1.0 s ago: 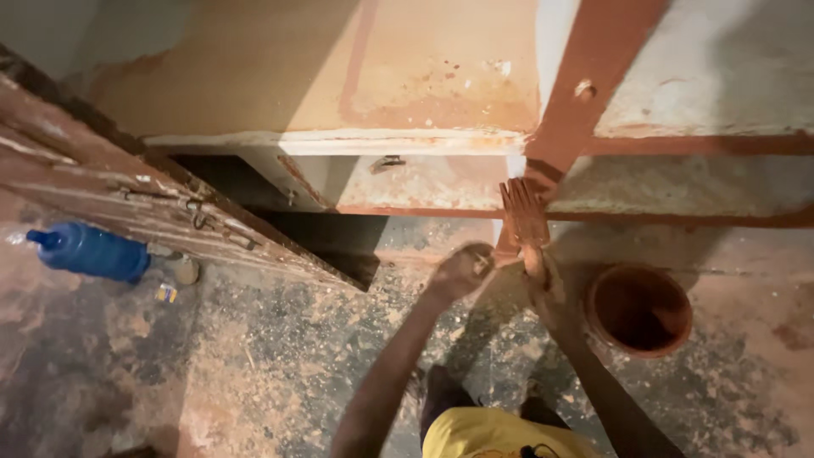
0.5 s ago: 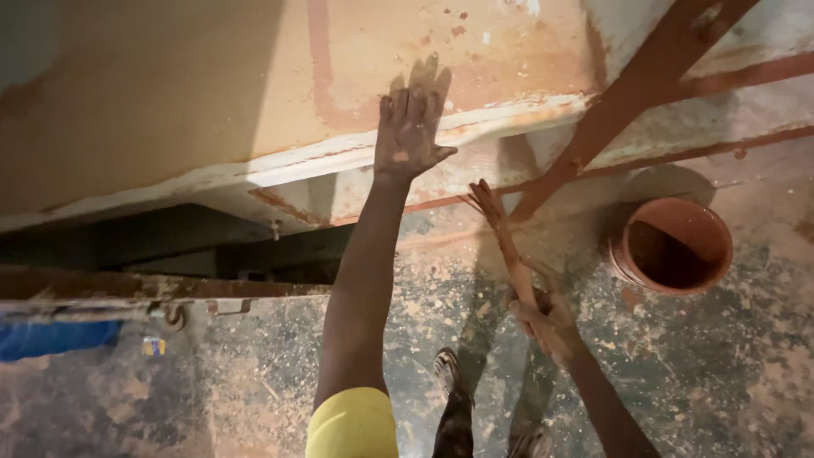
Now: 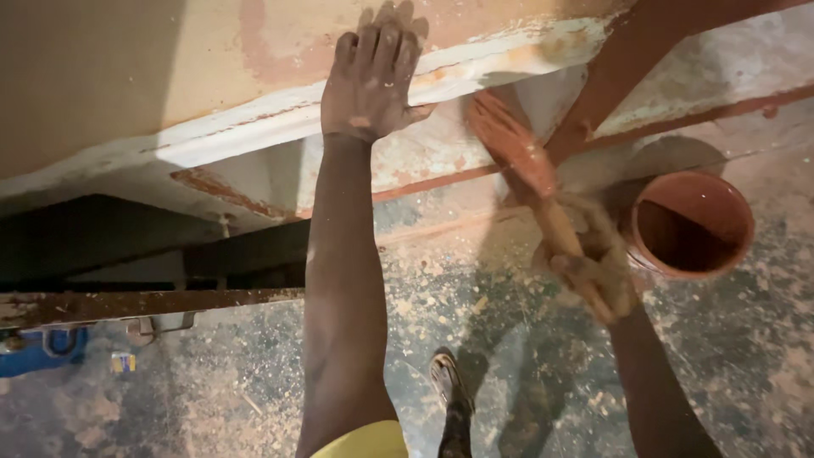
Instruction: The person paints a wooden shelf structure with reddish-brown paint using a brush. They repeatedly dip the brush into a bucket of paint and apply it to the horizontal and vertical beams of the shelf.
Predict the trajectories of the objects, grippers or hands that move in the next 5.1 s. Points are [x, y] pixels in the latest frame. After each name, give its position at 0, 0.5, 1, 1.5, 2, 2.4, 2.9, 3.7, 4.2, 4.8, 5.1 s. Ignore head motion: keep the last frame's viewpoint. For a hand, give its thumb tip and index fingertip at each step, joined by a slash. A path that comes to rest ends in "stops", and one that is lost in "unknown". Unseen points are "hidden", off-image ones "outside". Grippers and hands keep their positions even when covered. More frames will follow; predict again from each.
wooden-handled paintbrush: [541, 197] [646, 161] [537, 174] [503, 174] [474, 211] [574, 191] [441, 183] [412, 209] [596, 153] [450, 195] [643, 124]
left hand: [425, 100]/[402, 30] [419, 96]/[404, 38] [427, 113]/[409, 41] [430, 113]/[405, 49] [410, 106]/[388, 48] [396, 116]/[373, 34] [373, 207]/[308, 176] [344, 236]/[295, 215] [339, 237]/[296, 218] [350, 243]/[318, 225] [335, 243]/[302, 226]
right hand: [554, 261]/[558, 198] [615, 217]/[649, 168] [549, 234]/[560, 186] [502, 236]/[524, 183] [483, 265]/[489, 203] [566, 233]/[582, 179] [452, 223]/[457, 180] [427, 242]/[429, 198] [561, 177]/[571, 153] [487, 223]/[478, 185] [623, 158]/[644, 132]

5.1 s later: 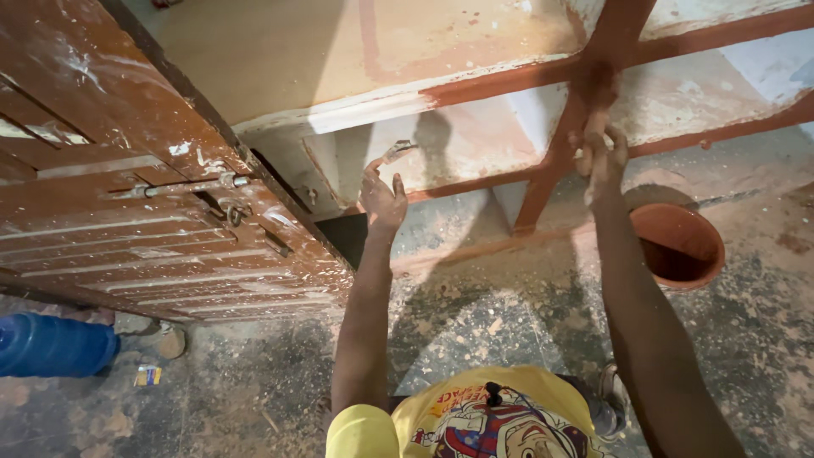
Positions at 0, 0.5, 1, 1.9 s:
wooden-handled paintbrush: [596, 114] [448, 152] [558, 126] [409, 142]
left hand: [398, 177]/[379, 160] [445, 176]/[436, 166] [422, 186]/[410, 174] [419, 188]/[395, 156]
right hand: [586, 133]/[598, 123] [463, 171]/[463, 153] [539, 138]/[550, 129] [453, 173]/[450, 165]

